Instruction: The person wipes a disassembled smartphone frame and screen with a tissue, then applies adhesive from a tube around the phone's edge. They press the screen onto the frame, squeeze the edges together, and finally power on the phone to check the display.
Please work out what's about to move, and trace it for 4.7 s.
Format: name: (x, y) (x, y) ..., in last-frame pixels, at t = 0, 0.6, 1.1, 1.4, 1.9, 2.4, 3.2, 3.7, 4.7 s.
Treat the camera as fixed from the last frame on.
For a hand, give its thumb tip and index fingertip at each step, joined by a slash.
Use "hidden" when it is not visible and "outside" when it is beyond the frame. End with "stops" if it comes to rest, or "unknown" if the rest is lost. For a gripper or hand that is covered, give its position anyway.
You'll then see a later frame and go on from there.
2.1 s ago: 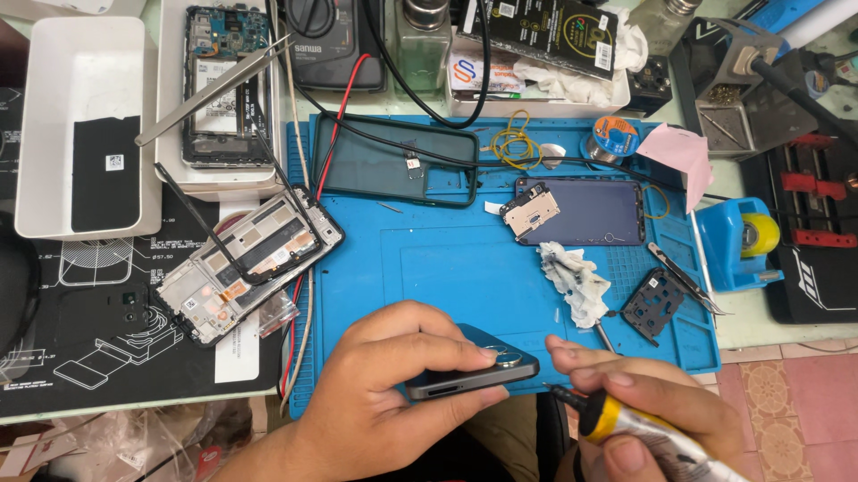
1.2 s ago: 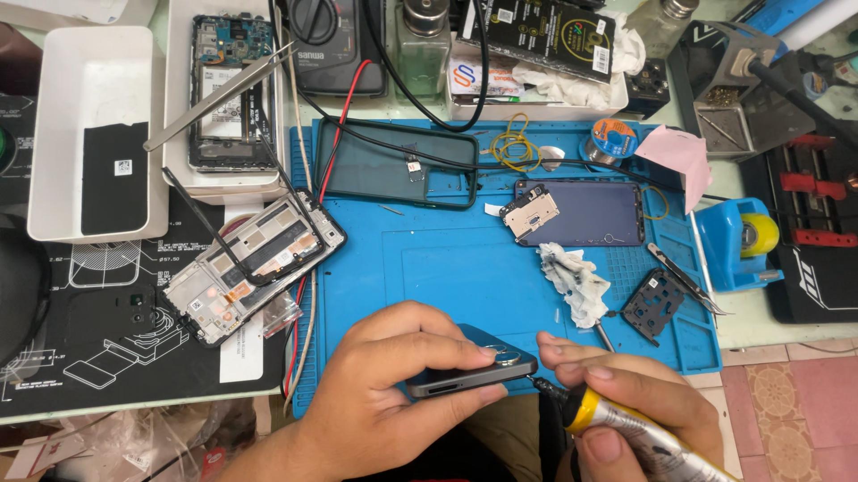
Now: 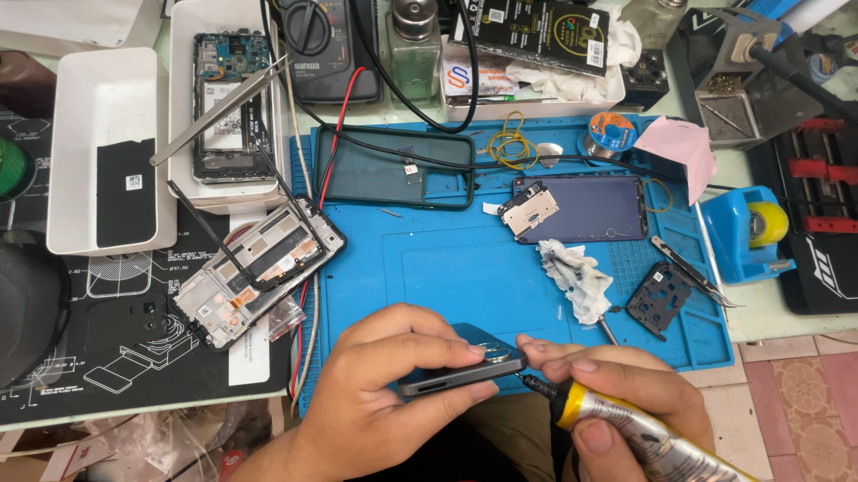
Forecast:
dark blue smartphone: (463, 366) (460, 365) (457, 366) (457, 364) (456, 365) (454, 364) (448, 364) (440, 348) (468, 331)
silver and yellow glue tube: (641, 432) (637, 432) (634, 435) (636, 433) (636, 435) (636, 432) (641, 429) (708, 421) (710, 350)
left hand: (483, 398)/(475, 355) (483, 399)/(475, 354) (479, 399)/(471, 357) (478, 399)/(471, 355) (478, 401)/(470, 357) (477, 399)/(469, 355) (472, 397)/(463, 354) (435, 349)/(427, 322) (445, 286)/(442, 280)
right hand: (590, 412)/(586, 378) (589, 412)/(584, 377) (586, 416)/(582, 380) (586, 416)/(580, 378) (589, 415)/(579, 377) (588, 411)/(580, 375) (588, 404)/(587, 370) (658, 405)/(651, 370) (687, 325)/(641, 301)

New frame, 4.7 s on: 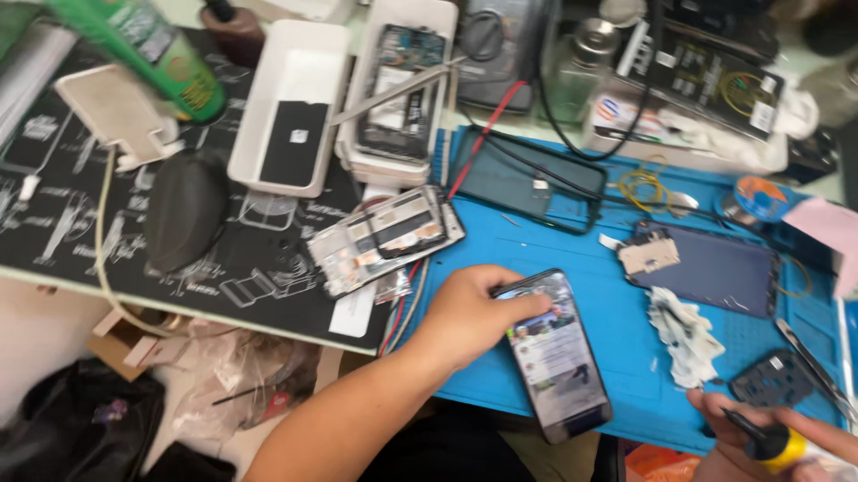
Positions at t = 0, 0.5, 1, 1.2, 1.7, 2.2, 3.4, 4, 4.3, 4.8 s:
dark blue smartphone: (554, 356) (548, 332) (533, 332) stops
silver and yellow glue tube: (821, 465) hidden hidden hidden (778, 448) (656, 477) (654, 470) (261, 108) (276, 109) (276, 109)
small white glue cap: (28, 187) (28, 187) (28, 187) (28, 187) (5, 181) (464, 420) (527, 429) (385, 297) (320, 237) (242, 164)
left hand: (545, 306)/(538, 300) (552, 324)/(525, 234) (166, 228)/(154, 220) (75, 207)/(49, 205) (10, 184)/(49, 204) (451, 408)/(458, 446) (518, 446)/(511, 430) (187, 160)/(208, 194) (209, 152)/(169, 148) (476, 356)/(466, 309)

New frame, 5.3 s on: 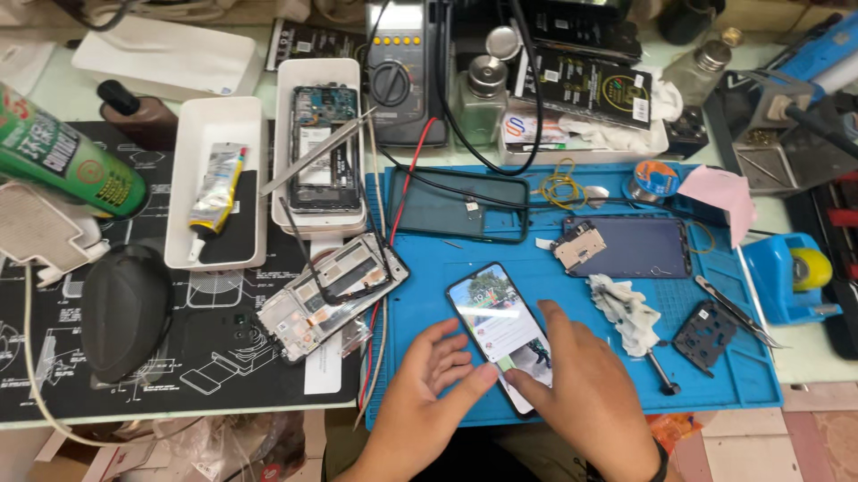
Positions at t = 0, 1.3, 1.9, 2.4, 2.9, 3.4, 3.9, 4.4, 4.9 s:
dark blue smartphone: (507, 337) (500, 358) (512, 390) (520, 388) (520, 374) (507, 359) (506, 344) (495, 343) (518, 349)
crumpled white tissue: (626, 313) (630, 291) (578, 346) (561, 283) (551, 255) (537, 219) (521, 174) (528, 342) (560, 353)
left hand: (486, 374)/(456, 325) (481, 388)/(476, 351) (487, 412)/(488, 380) (505, 418)/(499, 384) (504, 401)/(503, 370) (501, 384)/(495, 356) (524, 365)/(517, 335) (525, 359)/(529, 326) (540, 374)/(540, 347)
right hand: (508, 375)/(545, 295) (628, 306)/(646, 275) (581, 350)/(591, 341) (565, 290)/(562, 274) (486, 86)/(475, 71) (487, 101)/(476, 80) (550, 197)/(541, 171) (598, 389)/(547, 344) (638, 413)/(590, 351)

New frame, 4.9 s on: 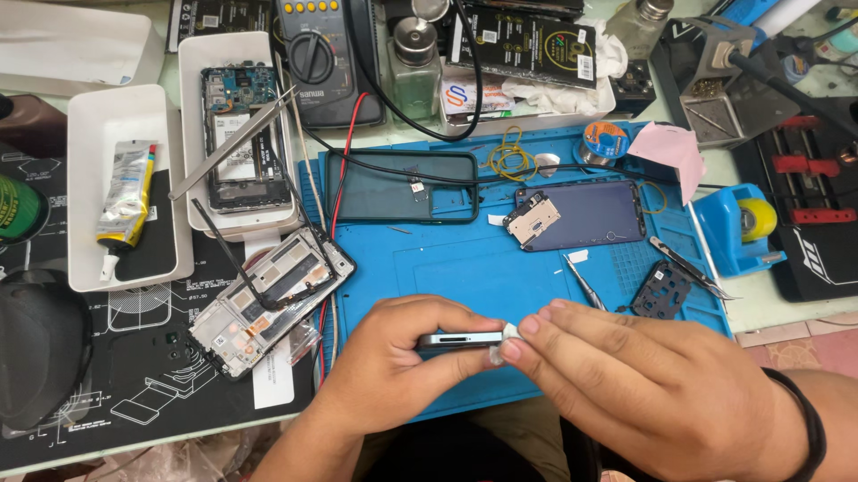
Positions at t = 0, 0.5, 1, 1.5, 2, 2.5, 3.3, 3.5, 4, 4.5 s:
dark blue smartphone: (464, 340) (465, 327) (432, 342) (448, 324) (461, 350) (467, 356) (468, 356) (467, 358) (481, 364) (489, 363)
crumpled white tissue: (504, 341) (570, 316) (459, 340) (527, 335) (499, 331) (672, 288) (629, 245) stops
left hand: (490, 361)/(489, 333) (480, 348)/(477, 320) (467, 353)/(464, 328) (446, 309)/(433, 287) (477, 351)/(473, 323) (490, 378)/(482, 343) (481, 350)/(469, 323) (481, 346)/(469, 321) (501, 373)/(492, 342) (510, 376)/(501, 339)
right hand: (587, 394)/(534, 336) (599, 341)/(584, 311) (549, 385)/(506, 333) (542, 347)/(551, 318) (519, 339)/(533, 312) (706, 298)/(725, 283) (518, 388)/(539, 352) (521, 390)/(538, 358) (530, 406)/(551, 357) (530, 400)/(552, 352)

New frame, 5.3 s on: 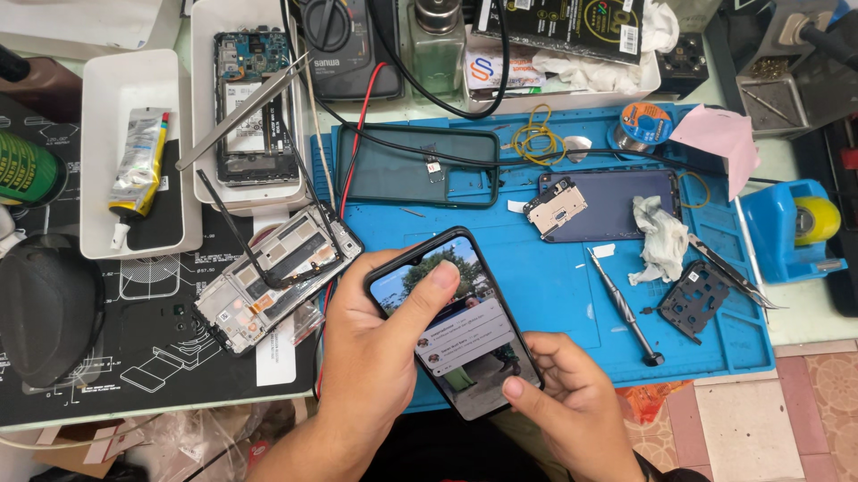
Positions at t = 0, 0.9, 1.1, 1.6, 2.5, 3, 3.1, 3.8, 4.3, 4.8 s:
dark blue smartphone: (453, 323) (416, 319) (380, 292) (374, 300) (483, 363) (483, 326) (488, 325) (470, 305) (411, 283) (520, 278)
yellow rubber band: hidden hidden hidden hidden hidden hidden (639, 289) (651, 351) (432, 317) (563, 356)
left hand: (443, 276)/(434, 257) (430, 319)/(395, 284) (376, 284)/(346, 244) (331, 303)/(317, 255) (447, 386)/(447, 350) (457, 361)/(455, 329) (460, 359)/(456, 328) (449, 343)/(441, 311) (389, 338)/(378, 314) (499, 309)/(487, 304)
right hand: (511, 385)/(513, 342) (535, 161)/(540, 156) (588, 136)/(590, 134) (499, 360)/(485, 319) (524, 394)/(528, 359) (645, 346)/(626, 244) (613, 367)/(603, 253) (631, 367)/(695, 261) (513, 368)/(534, 312) outside

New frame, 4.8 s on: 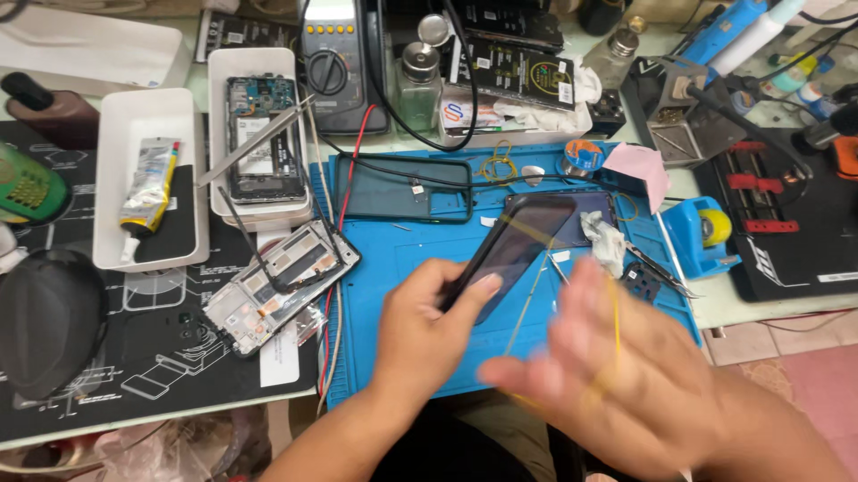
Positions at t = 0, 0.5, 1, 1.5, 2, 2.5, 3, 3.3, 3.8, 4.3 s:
dark blue smartphone: (507, 254) (516, 227) (494, 274) (504, 310) (513, 301) (464, 293) stops
yellow rubber band: (552, 254) (536, 222) (555, 281) (558, 321) (513, 299) (459, 294) stops
left hand: (493, 279)/(481, 279) (486, 270)/(488, 241) (479, 313)/(495, 286) (484, 340)/(499, 316) (480, 322)/(473, 295) (442, 302)/(435, 274) (415, 296)/(413, 270) (417, 299)/(414, 271) (423, 304)/(417, 280) (422, 306)/(414, 272)
right hand: (508, 374)/(537, 343) (616, 212)/(601, 149) (580, 266)/(570, 264) (591, 267)/(566, 260) (578, 298)/(564, 271) (502, 306)/(509, 274) (501, 292)/(503, 271) (506, 291)/(510, 273) (503, 301)/(511, 278) (501, 300)/(503, 277)

